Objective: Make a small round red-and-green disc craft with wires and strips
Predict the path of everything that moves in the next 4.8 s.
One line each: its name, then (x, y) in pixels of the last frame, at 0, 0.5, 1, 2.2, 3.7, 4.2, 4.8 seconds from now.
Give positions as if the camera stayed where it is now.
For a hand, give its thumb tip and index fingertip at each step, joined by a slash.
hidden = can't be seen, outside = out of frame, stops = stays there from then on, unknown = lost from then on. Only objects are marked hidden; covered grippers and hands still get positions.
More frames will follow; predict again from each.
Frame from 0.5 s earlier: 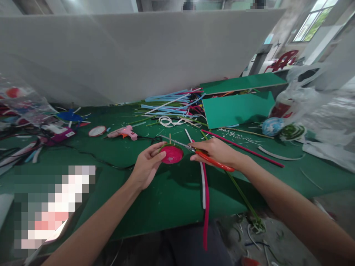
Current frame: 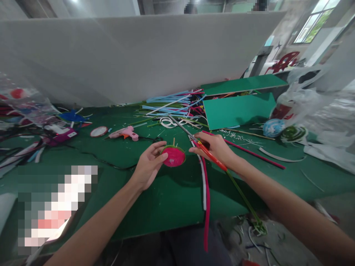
red-and-green woven disc on a stick: (174, 156) (177, 157) (174, 151) (170, 151) (167, 144) (167, 144) (172, 149)
scissors with orange and yellow handles: (201, 146) (194, 144) (200, 138) (203, 149) (198, 148) (196, 149) (195, 149)
left hand: (167, 154)/(166, 143) (172, 157)/(171, 144) (170, 155)/(169, 151) (166, 153)/(167, 149) (160, 147)/(163, 142) (161, 147)/(161, 141) (165, 152)/(162, 148)
right hand: (189, 151)/(193, 143) (187, 160)/(186, 143) (191, 145)/(192, 133) (198, 163)/(190, 147) (191, 150)/(196, 140) (193, 152)/(195, 143) (195, 152)/(195, 144)

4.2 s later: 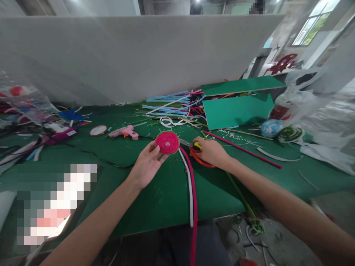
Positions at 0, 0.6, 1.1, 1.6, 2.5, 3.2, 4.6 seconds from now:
red-and-green woven disc on a stick: (167, 143) (172, 148) (176, 148) (182, 149) (180, 160) stops
left hand: (162, 146)/(162, 140) (166, 151)/(163, 147) (171, 156)/(171, 154) (172, 158)/(174, 143) (180, 160)/(181, 162) (178, 158)/(179, 158) (179, 161)/(181, 160)
right hand: (192, 152)/(194, 143) (195, 151)/(194, 143) (192, 142)/(190, 148) (187, 151)/(190, 153) (187, 153)/(187, 157) (185, 154)/(186, 152) (185, 152)/(195, 159)

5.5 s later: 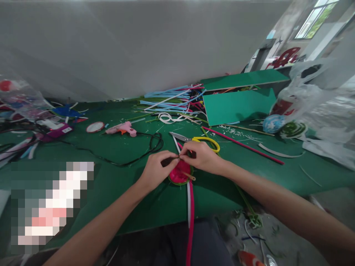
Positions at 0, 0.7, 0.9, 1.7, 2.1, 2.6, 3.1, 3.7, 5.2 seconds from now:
left hand: (178, 160)/(180, 161) (176, 161)/(180, 164) (177, 160)/(179, 162) (177, 161)/(180, 164) (176, 157)/(178, 161) (179, 159)/(179, 161) (178, 159)/(178, 161) (174, 156)/(173, 160) (175, 161)/(178, 162)
right hand: (183, 157)/(183, 159) (181, 163)/(184, 168) (181, 161)/(183, 164) (178, 162)/(183, 163) (183, 162)/(183, 162) (184, 160)/(184, 163) (183, 159)/(183, 161) (186, 142)/(189, 152) (182, 158)/(182, 163)

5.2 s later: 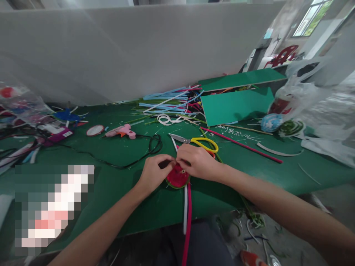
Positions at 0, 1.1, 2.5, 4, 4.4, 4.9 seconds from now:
red-and-green woven disc on a stick: (178, 175) (177, 168) (175, 169) (172, 163) (179, 168) (180, 174)
left hand: (173, 162)/(176, 163) (174, 156)/(176, 159) (173, 158)/(174, 158) (170, 154)/(170, 154) (173, 161)/(172, 163) (176, 163)/(178, 165)
right hand: (180, 160)/(180, 164) (182, 159)/(184, 163) (180, 158)/(178, 155) (181, 158)/(180, 158) (182, 156)/(179, 156) (180, 158)/(178, 160)

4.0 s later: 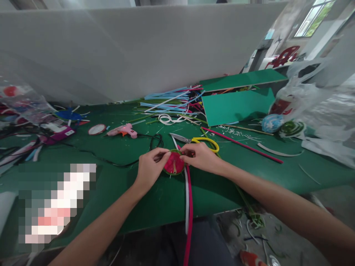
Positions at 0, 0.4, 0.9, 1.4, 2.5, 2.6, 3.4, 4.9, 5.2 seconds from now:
red-and-green woven disc on a stick: (174, 163) (180, 167) (181, 173) (181, 177) (179, 171) (179, 171) (179, 168) (178, 173) (178, 170)
left hand: (171, 153)/(171, 154) (174, 160)/(173, 162) (178, 162)/(180, 164) (177, 163)/(178, 167) (179, 160)/(176, 164) (178, 160)/(175, 164) (176, 162)/(177, 155) (175, 157)/(173, 164) (175, 158)/(174, 160)
right hand: (182, 157)/(181, 157) (183, 155)/(181, 155) (181, 158)/(179, 159) (181, 164)/(185, 170) (182, 160)/(185, 163) (182, 160)/(184, 163) (183, 159)/(185, 161) (182, 164)/(182, 166) (180, 160)/(178, 159)

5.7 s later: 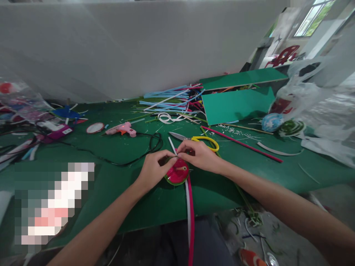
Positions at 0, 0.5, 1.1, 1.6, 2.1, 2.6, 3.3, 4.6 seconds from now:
red-and-green woven disc on a stick: (177, 171) (178, 174) (176, 166) (177, 169) (177, 170) (175, 163) (176, 170) (179, 169)
left hand: (176, 158)/(177, 160) (176, 160)/(178, 163) (171, 153)/(173, 159) (179, 159)/(177, 160) (176, 158)/(176, 160) (173, 153)/(171, 155) (175, 158)/(177, 160) (179, 158)/(175, 163)
right hand: (179, 156)/(179, 155) (181, 158)/(182, 164) (181, 158)/(183, 160) (182, 159)/(183, 163) (179, 160)/(182, 163) (178, 156)/(178, 158) (179, 155)/(179, 157) (182, 158)/(179, 163)

